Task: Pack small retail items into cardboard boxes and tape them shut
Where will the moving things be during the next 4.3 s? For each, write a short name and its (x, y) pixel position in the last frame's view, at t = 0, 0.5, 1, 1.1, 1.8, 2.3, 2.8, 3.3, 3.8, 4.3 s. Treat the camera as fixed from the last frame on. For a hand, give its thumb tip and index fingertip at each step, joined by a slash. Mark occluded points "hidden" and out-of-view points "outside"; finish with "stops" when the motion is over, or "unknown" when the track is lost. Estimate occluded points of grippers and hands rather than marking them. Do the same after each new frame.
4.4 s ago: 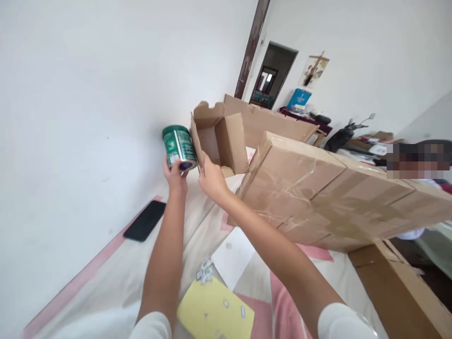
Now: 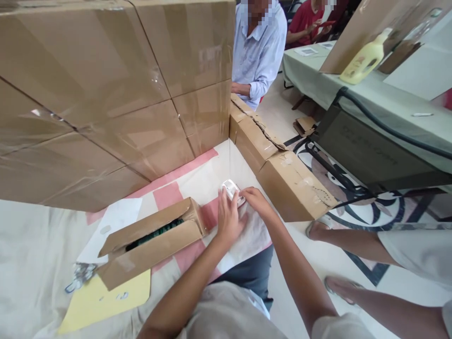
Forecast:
small plain cardboard box: (154, 243) (154, 243) (154, 243) (154, 243) (154, 243) (154, 243) (149, 238) (160, 233) stops
strip of clear tape: hidden hidden (247, 206) (246, 206) (251, 214) (193, 270) (117, 246) (134, 244) (148, 243) (147, 242)
left hand: (243, 213)/(238, 194) (241, 202)/(228, 184) (241, 203)/(227, 184) (242, 203)/(227, 184) (243, 211)/(235, 193) (176, 288)/(180, 286) (127, 266)/(135, 271) (149, 243)/(148, 232) (152, 245)/(144, 219) (147, 232)/(145, 217)
right hand: (240, 193)/(239, 199) (239, 194)/(244, 199) (248, 204)/(255, 211) (247, 204)/(253, 211) (256, 216)/(258, 225) (202, 253)/(206, 247) (161, 241)/(151, 220) (161, 240)/(151, 221) (160, 240)/(153, 221) (175, 245)/(178, 199)

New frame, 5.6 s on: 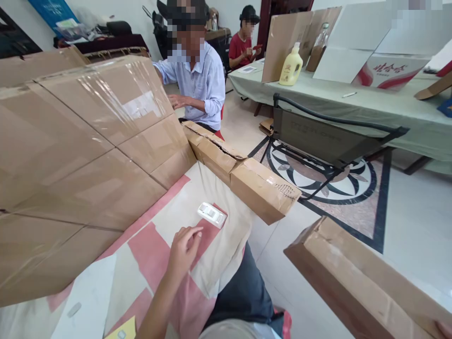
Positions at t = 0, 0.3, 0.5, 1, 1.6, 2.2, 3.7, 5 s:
small plain cardboard box: hidden hidden (328, 235) (291, 222) (284, 208) (269, 198) (230, 213) hidden
taped cardboard box with dotted mark: (265, 188) (265, 188) (265, 188) (242, 174) (238, 167) (228, 160) (187, 179) hidden
cardboard box with ragged flaps: (218, 155) (218, 155) (218, 155) (218, 155) (218, 155) (196, 138) (156, 164) hidden
left hand: (200, 233)/(203, 230) (206, 234)/(210, 231) (207, 236)/(211, 235) (208, 235)/(212, 234) (207, 235)/(212, 235) (208, 234)/(212, 234) outside outside

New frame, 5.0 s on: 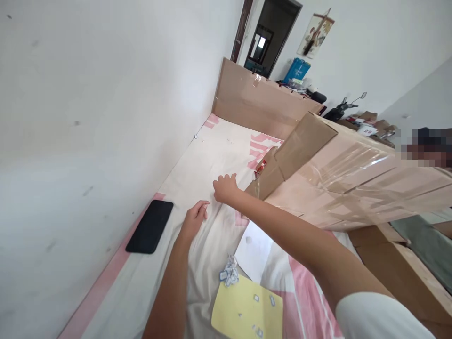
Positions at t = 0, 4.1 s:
red snack bag: (261, 168) outside
left hand: (206, 206)/(210, 204) (232, 210)/(229, 217)
right hand: (216, 192)/(216, 187) (344, 320)/(329, 317)

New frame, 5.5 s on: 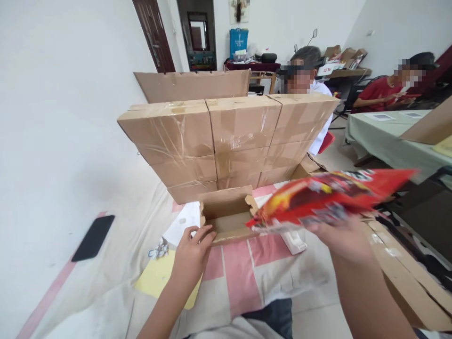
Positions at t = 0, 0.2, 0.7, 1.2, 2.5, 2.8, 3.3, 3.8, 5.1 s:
small cardboard box with black markings: (228, 216) (242, 232) (248, 236) (252, 236) (247, 246) (249, 246) (245, 249) (250, 243) (251, 245)
red snack bag: (328, 199) (230, 209) (236, 230) (247, 234) (247, 234) hidden hidden hidden hidden
left hand: (205, 240)/(215, 235) (216, 249)/(219, 242) (217, 258)/(223, 255) (221, 256)/(225, 258) (223, 246)/(222, 231) (225, 253)/(233, 244) (236, 269)/(234, 247) (254, 267)/(255, 243) (257, 265)/(255, 241)
right hand: (294, 215)/(283, 194) (247, 218)/(239, 206) (254, 221)/(244, 218) (269, 231)/(274, 217) (280, 228)/(270, 221) (272, 231)/(267, 222) (302, 230)/(297, 219) (303, 239)/(299, 245) (301, 243)/(319, 260)

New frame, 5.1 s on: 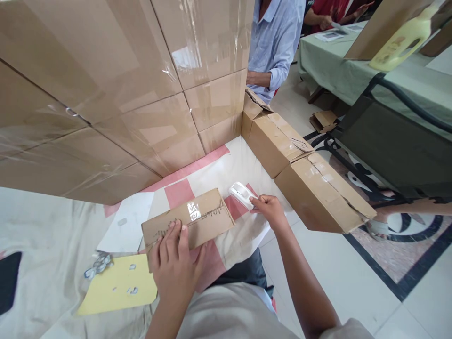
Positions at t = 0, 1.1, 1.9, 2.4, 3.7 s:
right hand: (250, 198)/(268, 207) (250, 199)/(257, 211) (250, 201)/(256, 211) (249, 201)/(259, 211) (253, 208)/(258, 212)

